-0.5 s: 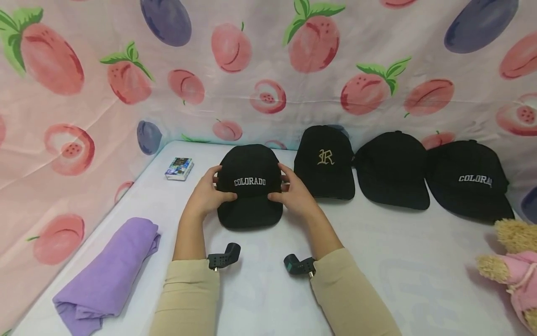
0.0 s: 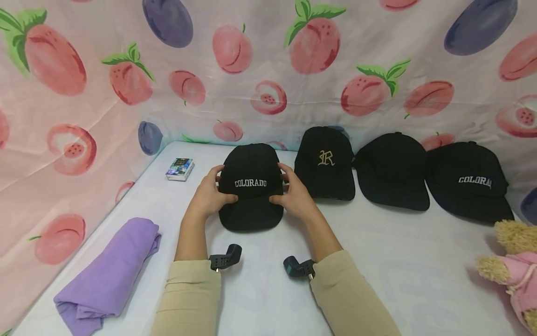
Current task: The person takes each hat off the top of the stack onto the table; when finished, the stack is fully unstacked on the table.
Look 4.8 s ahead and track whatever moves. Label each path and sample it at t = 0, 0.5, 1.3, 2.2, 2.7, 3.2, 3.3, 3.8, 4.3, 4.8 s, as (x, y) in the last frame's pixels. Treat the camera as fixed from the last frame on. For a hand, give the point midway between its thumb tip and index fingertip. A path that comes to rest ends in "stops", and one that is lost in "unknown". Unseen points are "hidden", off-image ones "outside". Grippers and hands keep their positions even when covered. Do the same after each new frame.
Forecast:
black cap with white COLORADO lettering: (251, 186) (251, 187) (251, 186) (252, 178) (254, 168) (258, 163) (258, 162) stops
left hand: (231, 180) (232, 180) (232, 180) (236, 171) (237, 161) (242, 157) (242, 156) (243, 152) stops
right hand: (275, 180) (275, 179) (274, 179) (277, 172) (278, 162) (281, 156) stops

